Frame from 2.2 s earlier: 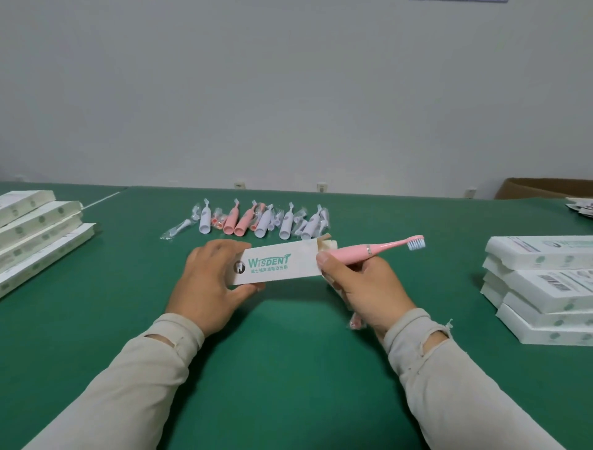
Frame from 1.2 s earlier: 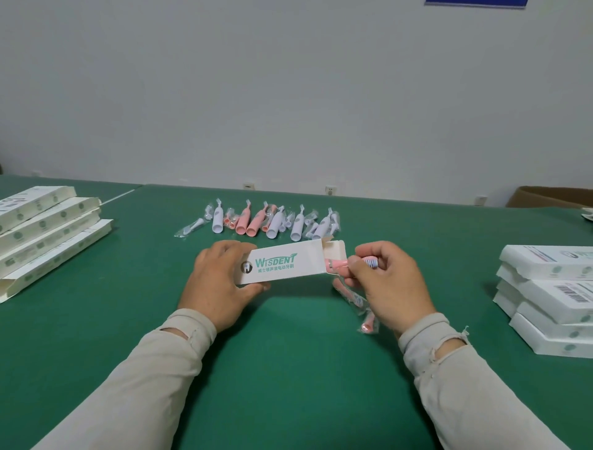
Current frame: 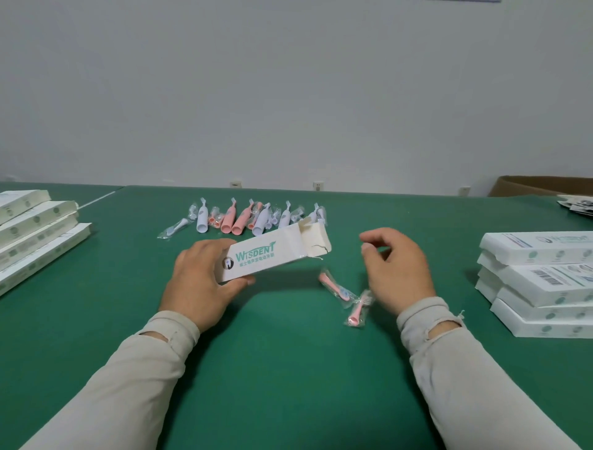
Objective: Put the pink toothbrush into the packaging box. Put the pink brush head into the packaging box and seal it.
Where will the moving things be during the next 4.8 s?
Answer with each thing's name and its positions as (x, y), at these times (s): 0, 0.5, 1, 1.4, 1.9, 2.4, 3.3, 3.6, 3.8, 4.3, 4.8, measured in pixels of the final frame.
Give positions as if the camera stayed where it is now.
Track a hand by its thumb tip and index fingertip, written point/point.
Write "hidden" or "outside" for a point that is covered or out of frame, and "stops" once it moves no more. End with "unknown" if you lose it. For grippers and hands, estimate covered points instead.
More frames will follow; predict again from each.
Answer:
white Wisdent packaging box: (267, 251) (265, 250) (261, 249) (268, 257) (281, 266) (265, 252) (277, 264) (274, 262) stops
wrapped pink brush head: (359, 309) (359, 309) (323, 277) (334, 254) hidden hidden hidden hidden hidden hidden hidden
wrapped pink brush head: (335, 288) (335, 288) (335, 288) (335, 288) (335, 288) (330, 286) (327, 263) hidden hidden hidden hidden
left hand: (249, 278)/(236, 244) (250, 276)/(236, 243) (242, 273)/(229, 240) (249, 279)/(240, 243) (258, 287)/(254, 247) (246, 275)/(231, 244) (252, 282)/(247, 244) (251, 284)/(248, 243) (255, 281)/(247, 243) (255, 287)/(248, 248) (255, 282)/(245, 245)
right hand: (366, 244)/(356, 242) (377, 284)/(359, 275) (334, 285)/(336, 283) (350, 256)/(347, 260) (324, 260)/(319, 255) (326, 269)/(336, 263) (331, 260)/(334, 265) (317, 274)/(313, 252) (338, 256)/(339, 241) (327, 264)/(319, 249) (320, 253)/(323, 238)

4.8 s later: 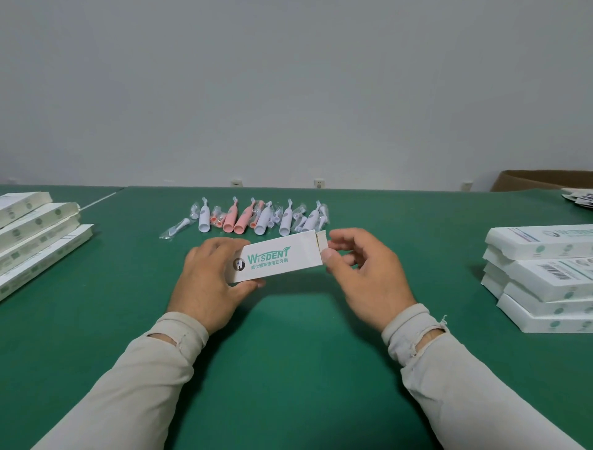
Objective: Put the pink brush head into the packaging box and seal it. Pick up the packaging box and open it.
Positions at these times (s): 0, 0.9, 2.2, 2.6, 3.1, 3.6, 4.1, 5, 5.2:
white Wisdent packaging box: (277, 256) (281, 260) (513, 265) outside outside (528, 245) stops
white Wisdent packaging box: (19, 205) (19, 205) (19, 205) (19, 205) (19, 205) (19, 205) (19, 205) (22, 149) (188, 184)
left hand: (259, 281)/(248, 244) (259, 281)/(250, 240) (417, 278)/(377, 264) (332, 290)/(328, 286) (318, 288)/(316, 293) (290, 270)/(291, 271) (223, 261)/(218, 252) outside (145, 206)/(151, 204)
right hand: (324, 251)/(327, 235) (331, 248)/(333, 260) (427, 277)/(410, 258) outside (545, 272)/(581, 260) (344, 256)/(358, 241) (259, 298)/(256, 297) (258, 286)/(256, 287) (270, 260)/(268, 267)

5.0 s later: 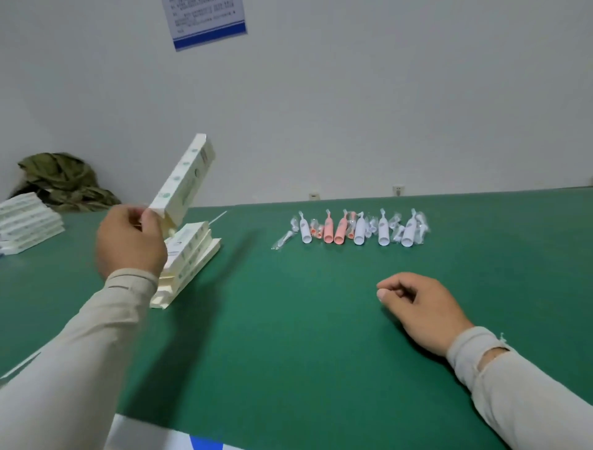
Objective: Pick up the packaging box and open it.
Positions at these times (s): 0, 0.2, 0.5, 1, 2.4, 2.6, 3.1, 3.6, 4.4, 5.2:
white Wisdent packaging box: (183, 184) (301, 200) (395, 256) (374, 238) (337, 269) (337, 267) (336, 267) (351, 266) (355, 236) (379, 253)
left hand: (145, 211)/(148, 216) (282, 224)/(286, 222) (377, 267)/(381, 264) (378, 245)/(390, 258) (338, 240)/(368, 259) (339, 240)/(367, 257) (340, 240)/(362, 258) (348, 238)/(373, 264) (371, 239)/(363, 240) (374, 279)/(359, 254)
right hand: (378, 293)/(377, 294) (390, 269)/(388, 276) (413, 254)/(403, 262) (417, 265)/(406, 260) (372, 293)/(370, 275) (374, 289)/(370, 274) (377, 286)/(369, 282) (377, 290)/(382, 284) (402, 258)/(407, 280) (433, 271)/(425, 275)

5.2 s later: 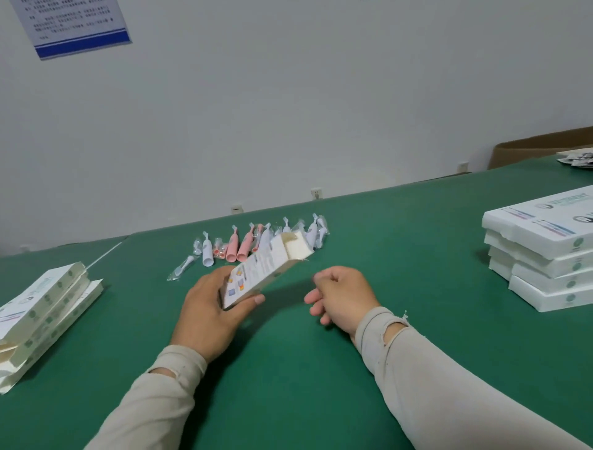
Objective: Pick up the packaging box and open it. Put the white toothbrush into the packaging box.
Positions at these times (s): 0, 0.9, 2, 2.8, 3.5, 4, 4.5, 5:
white Wisdent packaging box: (262, 270) (234, 258) (246, 265) (265, 275) (269, 281) (266, 282) (270, 283) (271, 285)
white electric toothbrush: (312, 233) (308, 238) (314, 300) (370, 234) (336, 254) (314, 273) (316, 277) (312, 279)
wrapped white brush head: hidden hidden (316, 293) (330, 299) stops
left hand: (262, 297)/(245, 273) (232, 281)/(207, 268) (243, 293)/(220, 272) (255, 304)/(243, 276) (259, 306)/(247, 274) (256, 310)/(246, 278) (261, 313)/(250, 279) (261, 315)/(251, 279)
right hand: (319, 277)/(311, 282) (312, 226)/(314, 226) (319, 311)/(332, 307) (369, 228)/(365, 240) (313, 261)/(323, 261) (329, 273)/(316, 265) (329, 281)/(313, 265) (324, 281)/(314, 264)

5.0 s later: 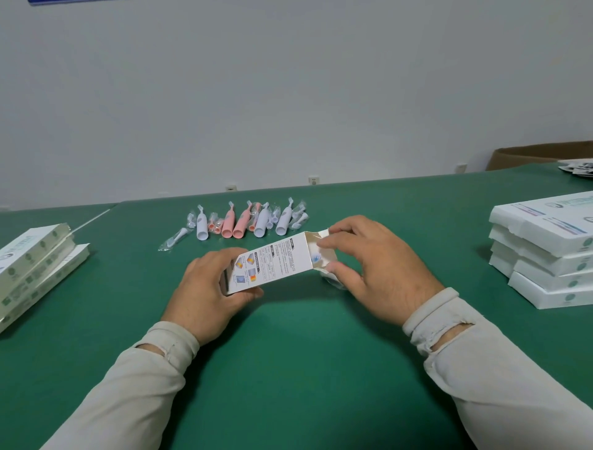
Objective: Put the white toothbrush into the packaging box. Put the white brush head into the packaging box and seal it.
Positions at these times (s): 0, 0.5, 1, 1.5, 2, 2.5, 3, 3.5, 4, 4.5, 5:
white Wisdent packaging box: (271, 263) (272, 264) (272, 265) (273, 265) (275, 265) (276, 261) (276, 262) (282, 267) (275, 266) (277, 265) (283, 272)
white electric toothbrush: (316, 258) (317, 269) (318, 271) (320, 268) (321, 268) hidden hidden hidden hidden hidden hidden
left hand: (257, 291)/(251, 254) (258, 291)/(251, 255) (253, 291)/(244, 256) (256, 290)/(245, 256) (260, 293)/(250, 260) (262, 291)/(252, 258) (254, 289)/(247, 253) (256, 293)/(254, 256) (261, 297)/(254, 263) (263, 296)/(256, 265) (271, 304)/(268, 264)
right hand: (328, 261)/(319, 243) (321, 268)/(315, 267) (321, 269)/(311, 268) (321, 268)/(310, 269) (323, 268)/(311, 264) (324, 255)/(317, 267) (319, 260)/(320, 269) (324, 268)/(325, 271) (329, 272)/(308, 264) (334, 249)/(321, 241) (336, 255)/(313, 243)

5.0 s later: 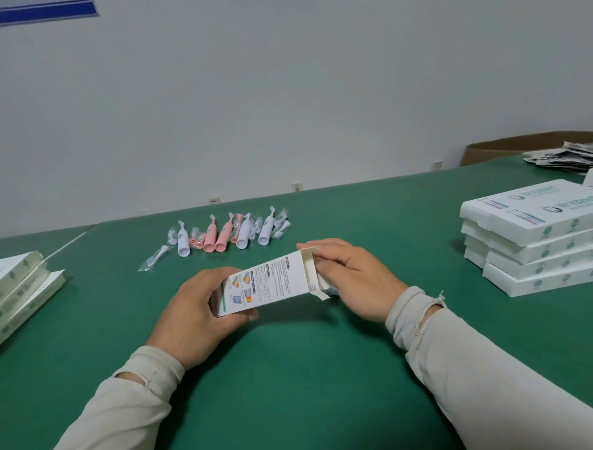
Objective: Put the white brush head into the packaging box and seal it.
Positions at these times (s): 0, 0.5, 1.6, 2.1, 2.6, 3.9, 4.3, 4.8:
white Wisdent packaging box: (265, 283) (243, 264) (254, 272) (256, 274) (258, 275) (258, 275) (254, 273) (250, 271)
wrapped white brush head: hidden (363, 294) (308, 250) (315, 257) (313, 247) hidden hidden hidden
wrapped white brush head: (329, 288) (329, 288) (329, 288) (329, 288) (329, 288) (329, 288) (314, 286) (314, 247)
left hand: (255, 316)/(249, 276) (233, 295)/(218, 268) (232, 299)/(221, 265) (243, 303)/(231, 273) (245, 304)/(232, 274) (245, 305)/(234, 275) (240, 302)/(228, 274) (234, 299)/(220, 273)
right hand: (316, 261)/(293, 251) (351, 276)/(366, 274) (324, 251)/(315, 250) (333, 247)/(324, 248) (329, 242)/(325, 245) (346, 237)/(342, 229) (323, 293)/(331, 301) (333, 246)/(331, 253)

